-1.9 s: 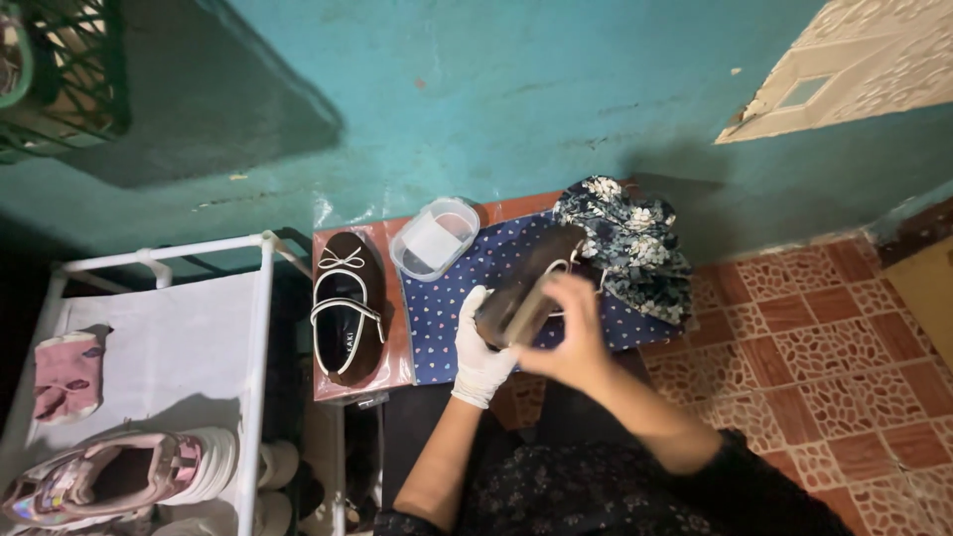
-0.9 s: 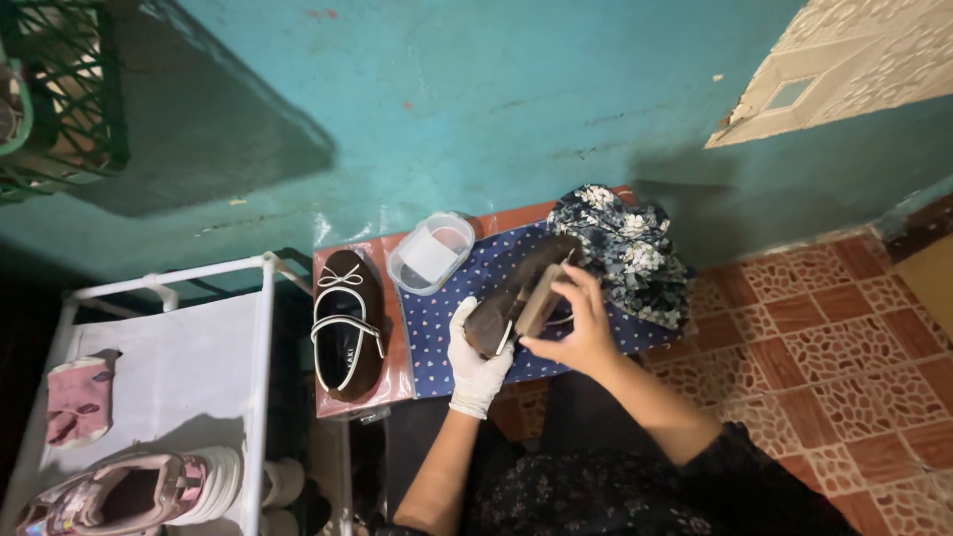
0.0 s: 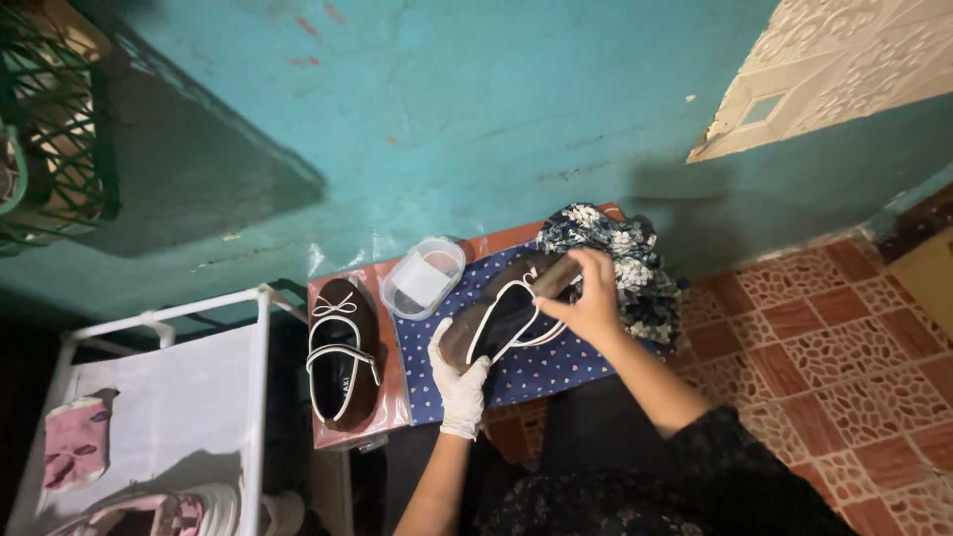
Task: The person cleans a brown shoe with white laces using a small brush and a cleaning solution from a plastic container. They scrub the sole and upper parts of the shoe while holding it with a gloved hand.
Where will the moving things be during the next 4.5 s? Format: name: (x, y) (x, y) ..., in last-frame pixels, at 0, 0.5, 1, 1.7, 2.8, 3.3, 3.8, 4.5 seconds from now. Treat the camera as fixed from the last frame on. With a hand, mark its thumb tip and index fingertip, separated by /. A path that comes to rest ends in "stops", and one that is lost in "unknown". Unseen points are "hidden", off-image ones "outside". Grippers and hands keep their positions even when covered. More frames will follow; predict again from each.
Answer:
small wooden brush: (557, 277) (555, 272) (562, 264) (564, 258) (559, 270) (546, 284) (566, 271) (560, 264)
right hand: (538, 299)/(576, 247) (541, 293)/(568, 241) (546, 285)/(575, 233) (546, 282)/(574, 227) (543, 298)/(565, 243) (537, 304)/(556, 251) (546, 297)/(576, 245) (541, 292)/(568, 239)

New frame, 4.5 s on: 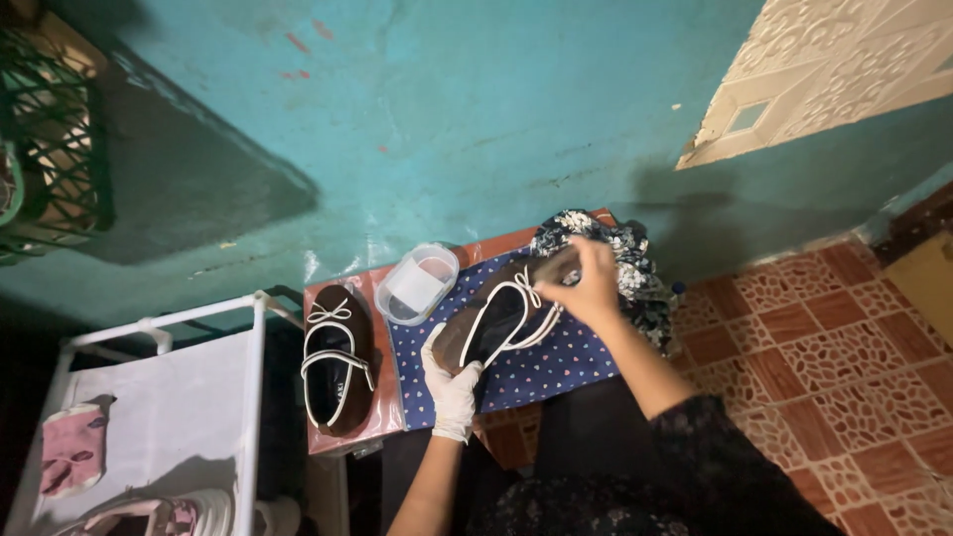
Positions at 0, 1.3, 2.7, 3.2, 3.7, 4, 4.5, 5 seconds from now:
brown shoe with white trim and bow: (493, 316) (497, 315) (501, 330) (485, 341) (469, 301) (489, 316) stops
small wooden brush: (555, 266) (549, 299) (588, 287) stops
left hand: (477, 366)/(437, 336) (482, 364)/(439, 335) (470, 348)/(453, 319) (443, 375)/(430, 366) (438, 356)/(416, 330) (485, 375)/(431, 332) (499, 380)/(453, 339) (493, 369)/(454, 336)
right hand: (537, 294)/(563, 241) (535, 322)/(558, 267) (566, 306)/(611, 269) stops

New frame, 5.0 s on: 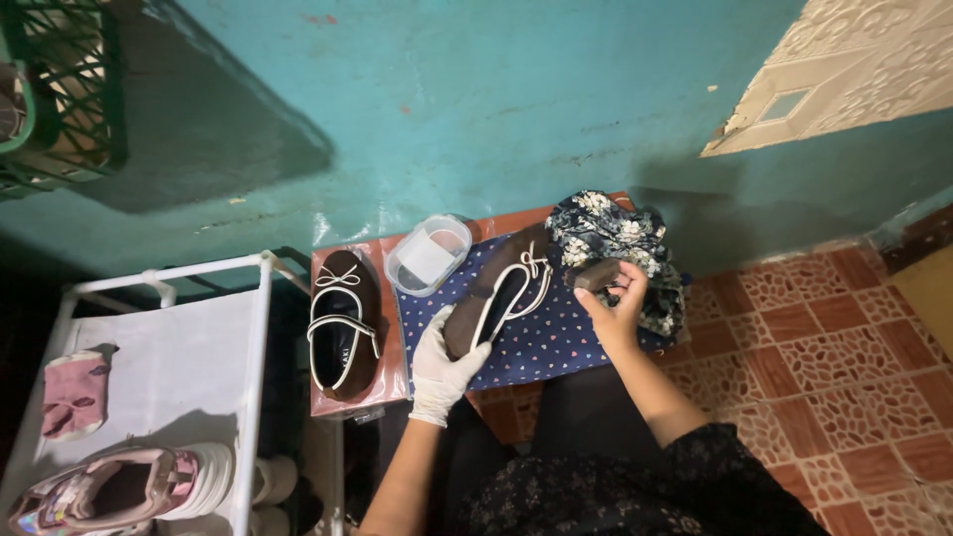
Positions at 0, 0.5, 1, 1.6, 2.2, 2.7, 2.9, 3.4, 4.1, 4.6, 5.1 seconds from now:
brown shoe with white trim and bow: (499, 292) (493, 292) (498, 291) (507, 301) (509, 300) (506, 304) (508, 303) (508, 305) (503, 309) (498, 316) (505, 299)
small wooden brush: (597, 275) (530, 302) (535, 337) (571, 241) (577, 232) (569, 236) (575, 228) (575, 231) (485, 221) (419, 252) (418, 253)
left hand: (493, 348)/(456, 312) (494, 353)/(457, 319) (487, 357)/(453, 314) (490, 367)/(462, 314) (499, 367)/(464, 310) (497, 368)/(464, 313) (497, 367)/(465, 311) (499, 367)/(465, 311) (495, 369)/(462, 313) (484, 367)/(458, 317) (481, 363)/(454, 315)
right hand: (576, 288)/(624, 261) (537, 346)/(546, 262) (543, 371)/(539, 303) (546, 259)/(592, 210) (546, 246)/(589, 199) (546, 243)/(594, 196) (549, 239)/(597, 194) (545, 237)/(591, 195) (466, 236)/(496, 172) (408, 273)/(420, 210) (405, 273)/(425, 221)

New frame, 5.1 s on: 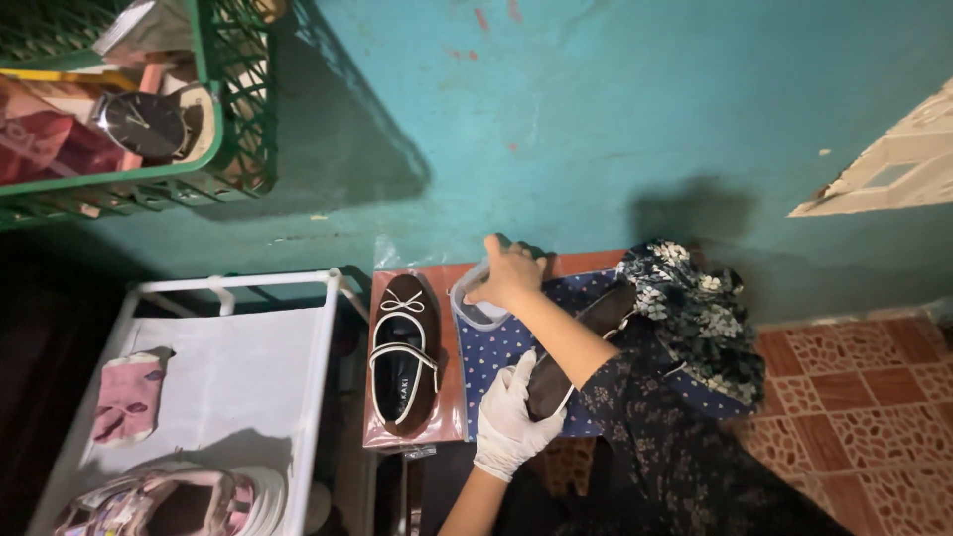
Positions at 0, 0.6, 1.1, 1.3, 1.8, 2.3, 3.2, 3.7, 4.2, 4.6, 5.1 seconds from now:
brown shoe with white trim and bow: (584, 339) (569, 357) (568, 349) (568, 351) (565, 344) (573, 338) stops
small wooden brush: (481, 278) (509, 292) (511, 290) (511, 290) (542, 266) (659, 289) (638, 295) (629, 308) (623, 315) (650, 292) (624, 303)
right hand: (467, 297)/(491, 246) (503, 322)/(518, 262) (507, 321)/(518, 265) (508, 319)/(519, 262) (532, 301)/(560, 237) (640, 304)/(686, 262) (617, 321)/(653, 273) (613, 331)/(645, 280) (610, 336)/(645, 286) (619, 316)/(664, 271) (600, 331)/(644, 280)

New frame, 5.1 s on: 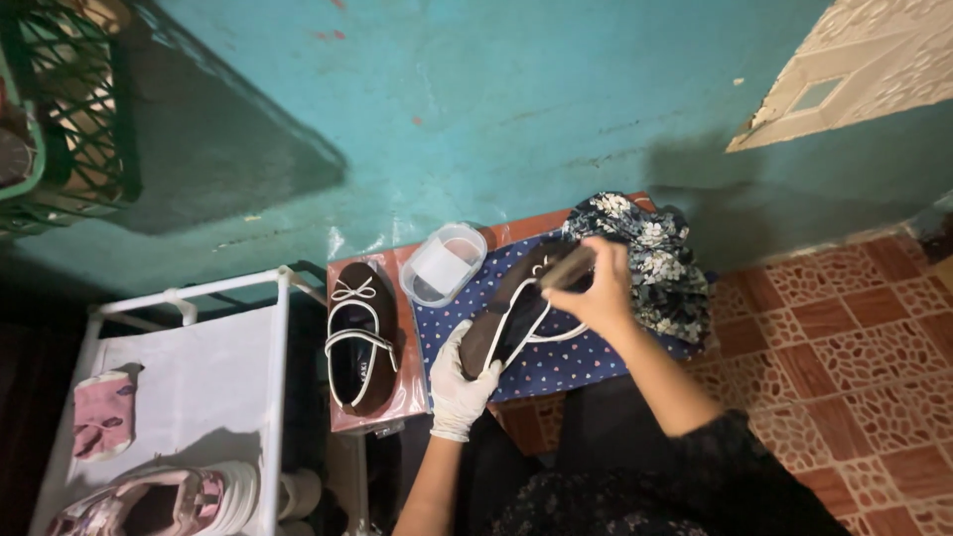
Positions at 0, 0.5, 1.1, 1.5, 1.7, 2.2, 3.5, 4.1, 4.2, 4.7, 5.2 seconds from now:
small wooden brush: (566, 268) (555, 282) (572, 265) (558, 272) (557, 271) (562, 264) (566, 273) (547, 288) (559, 278) (536, 310) (526, 323)
right hand: (548, 298)/(582, 242) (539, 309)/(571, 254) (547, 290)/(588, 243) (542, 298)/(565, 247) (542, 295)/(567, 245) (543, 289)/(573, 242) (547, 297)/(581, 244) (536, 310)/(561, 253) (539, 307)/(569, 249) (527, 347)/(544, 277) (516, 358)/(520, 320)

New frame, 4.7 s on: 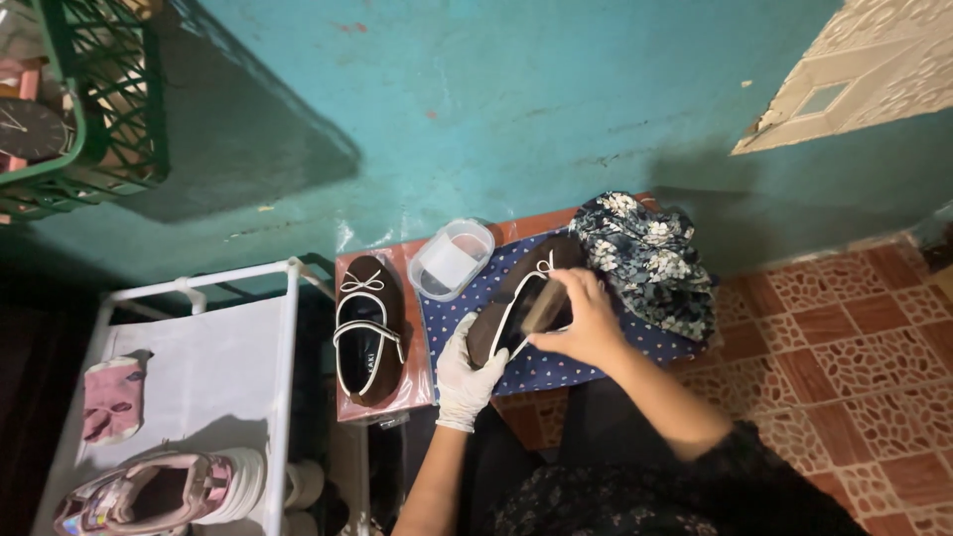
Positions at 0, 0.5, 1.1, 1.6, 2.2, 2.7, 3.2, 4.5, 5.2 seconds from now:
right hand: (535, 342)/(554, 273) (524, 353)/(528, 315) (529, 348)/(528, 326) (518, 333)/(521, 323) (520, 324)/(524, 311) (518, 326)/(518, 319) (509, 339)/(508, 326) (520, 327)/(522, 318) (521, 327)/(525, 313)

